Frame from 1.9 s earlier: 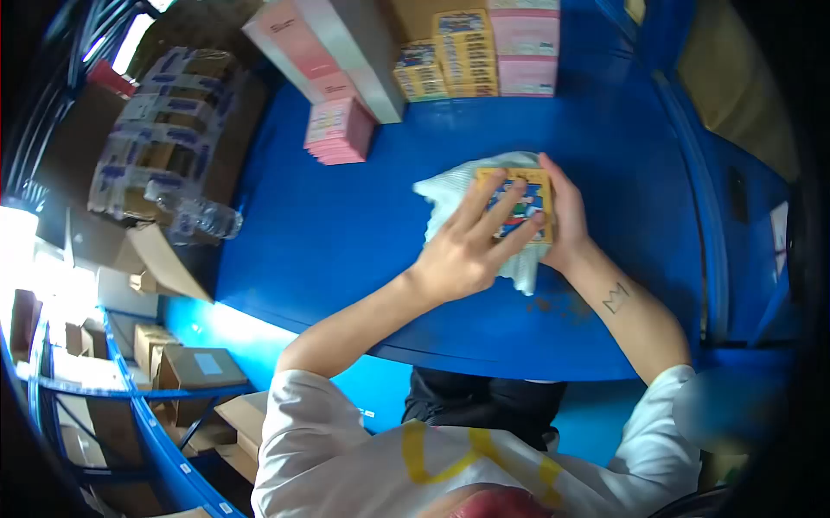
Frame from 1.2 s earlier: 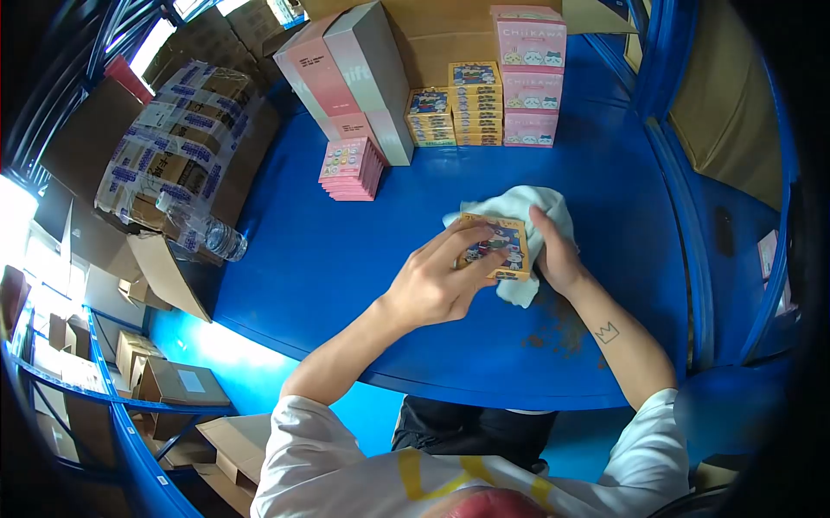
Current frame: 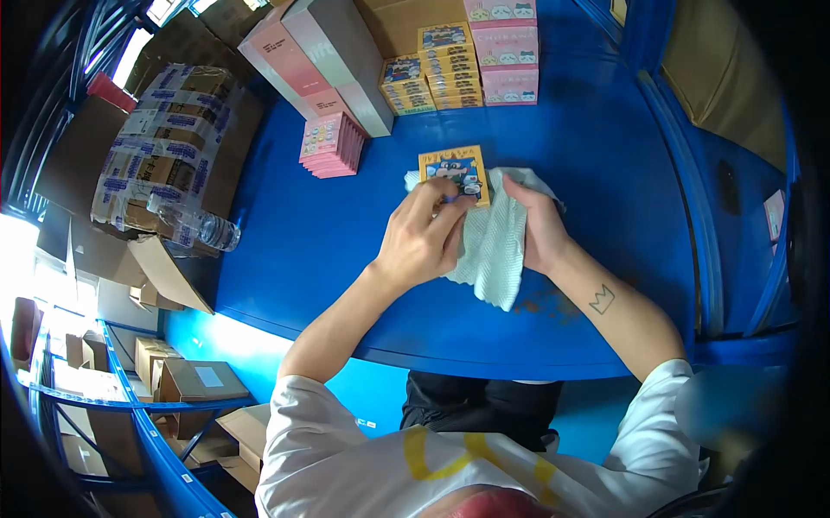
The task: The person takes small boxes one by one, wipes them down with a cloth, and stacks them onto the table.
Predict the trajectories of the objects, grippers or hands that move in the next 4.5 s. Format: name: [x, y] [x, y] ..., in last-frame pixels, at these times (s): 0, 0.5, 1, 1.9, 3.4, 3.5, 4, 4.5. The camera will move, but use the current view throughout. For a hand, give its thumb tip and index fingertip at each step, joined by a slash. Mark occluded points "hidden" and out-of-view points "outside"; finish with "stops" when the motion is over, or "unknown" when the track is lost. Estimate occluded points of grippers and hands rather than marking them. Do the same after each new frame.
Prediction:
pale green cloth: [493, 240] [466, 240] [472, 234] [477, 232] [508, 262] [509, 256] [522, 245] [520, 242]
small yellow cartoon box: [454, 176] [411, 109] [403, 74] hidden [400, 60] stops
small yellow cartoon box: [444, 36] [444, 36] [444, 36] [444, 39] [484, 207] [483, 208] [477, 207] [475, 206]
left hand: [461, 216]/[469, 202] [401, 137]/[414, 122] [396, 102]/[406, 83] [436, 63]/[442, 46] [485, 243]/[482, 241] [482, 244]/[478, 245] [479, 243]/[474, 246] [475, 240]/[469, 241]
right hand: [504, 174]/[473, 182] [493, 180]/[469, 195] [492, 178]/[468, 198] [508, 162]/[471, 184] [521, 166]/[480, 181] [517, 166]/[481, 179] [511, 166]/[479, 183] [505, 167]/[484, 180]

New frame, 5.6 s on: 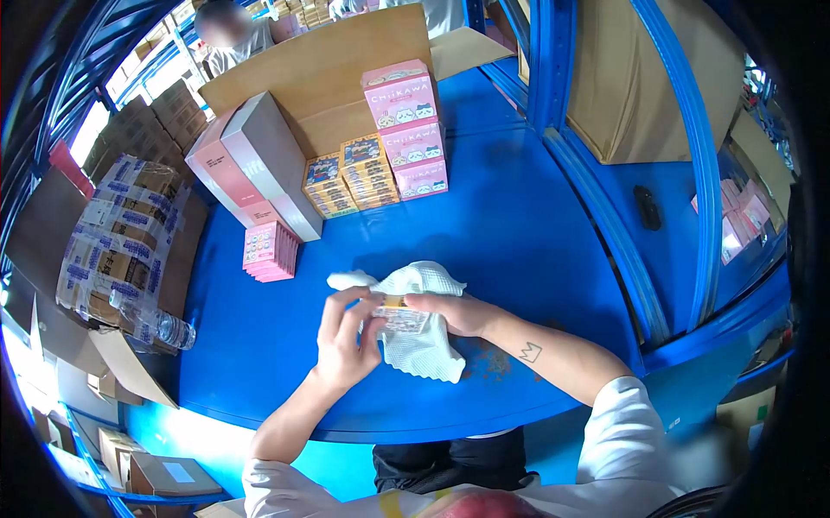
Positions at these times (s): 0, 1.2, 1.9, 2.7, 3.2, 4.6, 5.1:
pale green cloth: [418, 326] [426, 284] [420, 328] [415, 311] [414, 309] [415, 304] [416, 312]
small yellow cartoon box: [399, 313] [376, 287] [409, 289] [329, 210] [320, 181] hidden [325, 166]
small yellow cartoon box: [362, 150] [362, 150] [362, 150] [362, 150] [362, 150] [355, 152] [428, 276]
left hand: [382, 320]/[376, 310] [360, 307]/[364, 305] [401, 317]/[411, 297] [318, 229]/[323, 209] [304, 208]/[312, 188] [352, 176]/[359, 154] [419, 297]/[428, 282]
right hand: [402, 299]/[388, 298] [398, 302]/[388, 273] [419, 269]/[393, 265] [411, 260]/[404, 284] [408, 264]/[400, 286] [430, 241]/[402, 261] [455, 230]/[410, 247]

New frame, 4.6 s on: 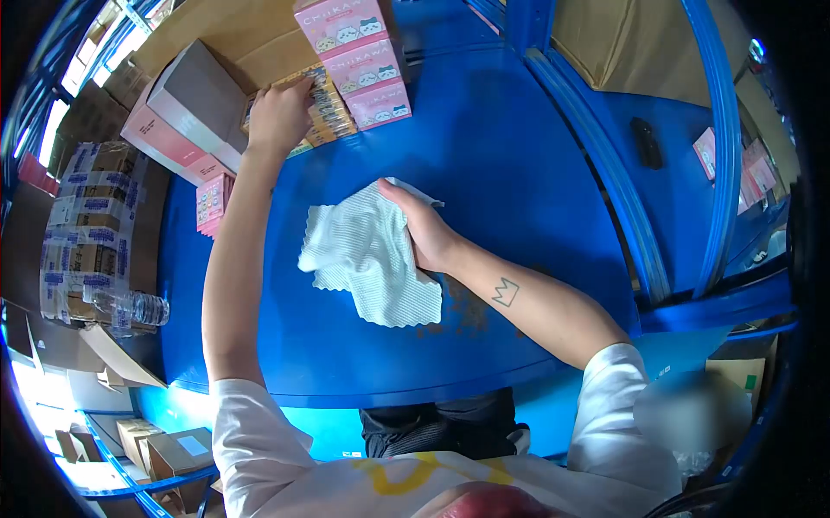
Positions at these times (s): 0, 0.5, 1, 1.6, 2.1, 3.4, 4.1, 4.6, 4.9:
pale green cloth: [371, 253] [372, 262] [403, 275] [397, 284] [361, 229] [353, 250] [342, 252] stops
small yellow cartoon box: [298, 84] [383, 219] [371, 220] [358, 227] [318, 251] [260, 91] stops
left hand: [297, 111]/[303, 86] [375, 244]/[382, 227] [371, 254]/[380, 235] [373, 261]/[372, 252] [353, 251]/[341, 242] [248, 122]/[255, 92] [254, 119]/[258, 96] [272, 113]/[282, 89] [272, 113]/[280, 94]
right hand: [383, 177]/[354, 202] [414, 161]/[360, 186] [395, 157]/[362, 183] [391, 176]/[364, 189] [349, 253]/[330, 237] [389, 182]/[348, 201] [368, 191]/[336, 210] [371, 186]/[340, 203] [370, 187]/[339, 203]

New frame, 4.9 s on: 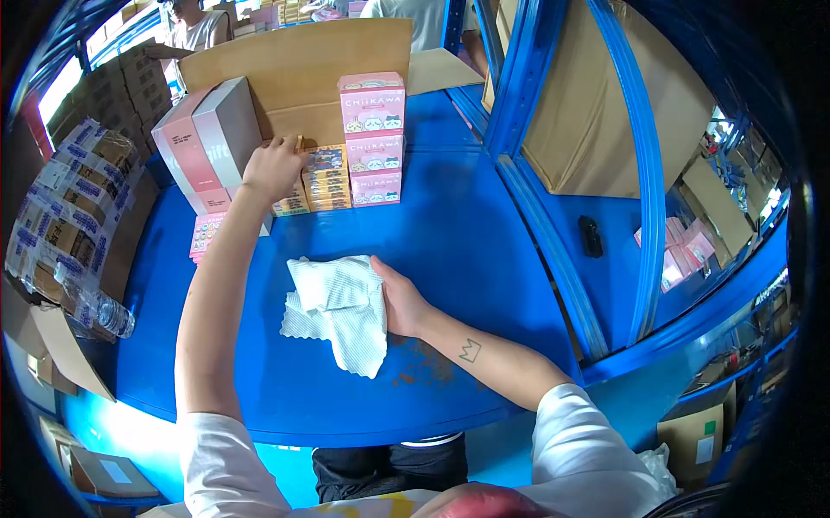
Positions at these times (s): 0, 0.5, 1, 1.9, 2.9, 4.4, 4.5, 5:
pale green cloth: [340, 306] [339, 305] [341, 303] [318, 292] [318, 295] [380, 263] [365, 297] [352, 303]
small yellow cartoon box: [324, 159] [326, 159] [325, 162] [367, 293] [360, 291] [347, 298] [343, 309] [349, 296]
left hand: [290, 171]/[300, 156] [325, 186]/[334, 165] [322, 188]/[331, 164] [365, 325]/[374, 315] [355, 320]/[366, 311] [336, 320]/[341, 310] [341, 319]/[345, 310] [329, 311]/[331, 301]
right hand: [372, 253]/[338, 263] [379, 248]/[341, 257] [384, 247]/[342, 258] [394, 248]/[345, 268] [383, 246]/[357, 269] [385, 262]/[356, 251] [354, 308]/[328, 283] [367, 310]/[358, 306]

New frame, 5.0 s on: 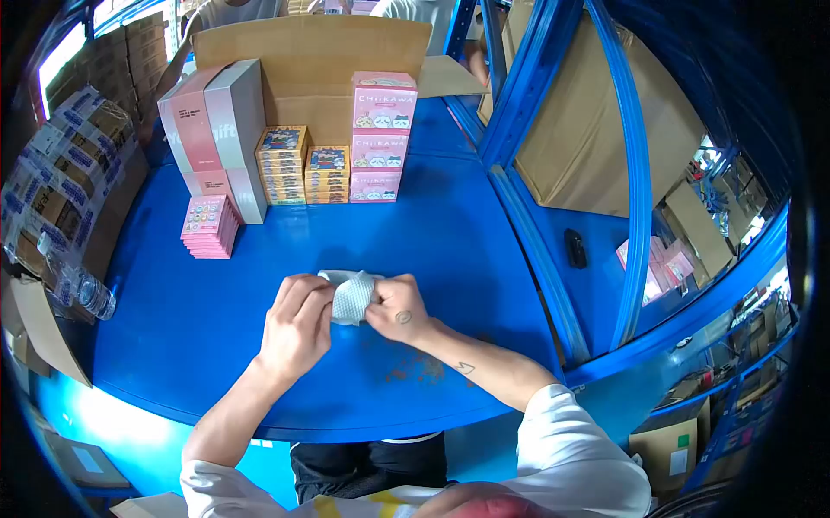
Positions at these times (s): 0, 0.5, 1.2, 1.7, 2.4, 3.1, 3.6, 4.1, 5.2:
pale green cloth: [350, 295] [369, 326] [347, 314] [347, 314] [349, 319] [359, 316] stops
small yellow cartoon box: [350, 288] [355, 277] [292, 131] [294, 129] [282, 132] stops
small yellow cartoon box: [328, 159] [328, 159] [328, 159] [328, 159] [331, 159] [314, 256] [322, 259] stops
left hand: [331, 302]/[335, 291] [343, 307]/[351, 304] [270, 149]/[286, 126] [278, 145]/[302, 120] [324, 182]/[333, 162] [297, 291]/[304, 269] [304, 292]/[312, 271] [300, 292]/[306, 274] [310, 298]/[314, 277]
right hand: [366, 303]/[356, 299] [383, 251]/[344, 261] [367, 256]/[353, 279] [368, 255]/[350, 276] [353, 300]/[388, 302] [503, 315]/[503, 255] [529, 320]/[514, 266] [492, 306]/[464, 237] [499, 444]/[462, 423]

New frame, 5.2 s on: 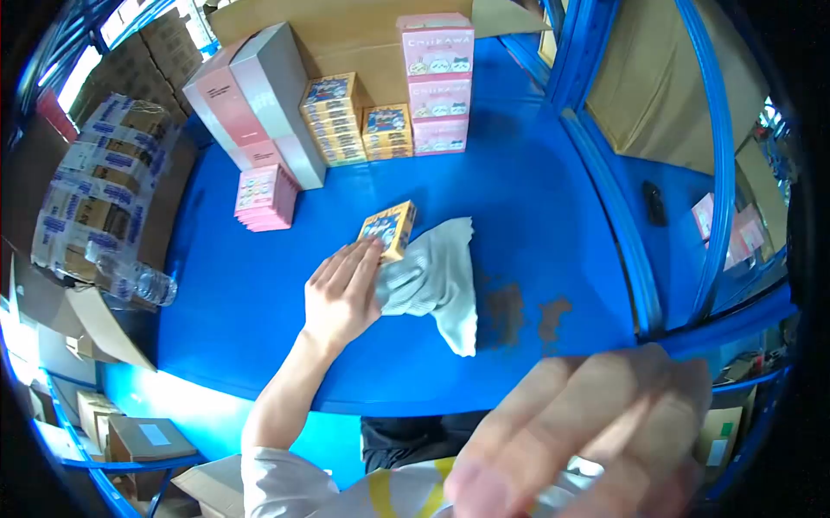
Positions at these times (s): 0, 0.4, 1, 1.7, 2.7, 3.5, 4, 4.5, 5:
pale green cloth: [434, 278] [434, 278] [446, 223] [463, 229] [436, 248] stops
small yellow cartoon box: [388, 232] [335, 213] [428, 233] [426, 243] [423, 283] stops
left hand: [374, 268]/[377, 245] [322, 251]/[315, 225] [419, 268]/[422, 260] [413, 275]/[425, 263] [296, 274]/[267, 171] unknown
right hand: outside/[533, 489] [407, 279]/[391, 243] [472, 194]/[427, 191] [463, 195]/[440, 206] [551, 234]/[521, 141] [552, 273]/[512, 150] [546, 276]/[504, 155] unknown

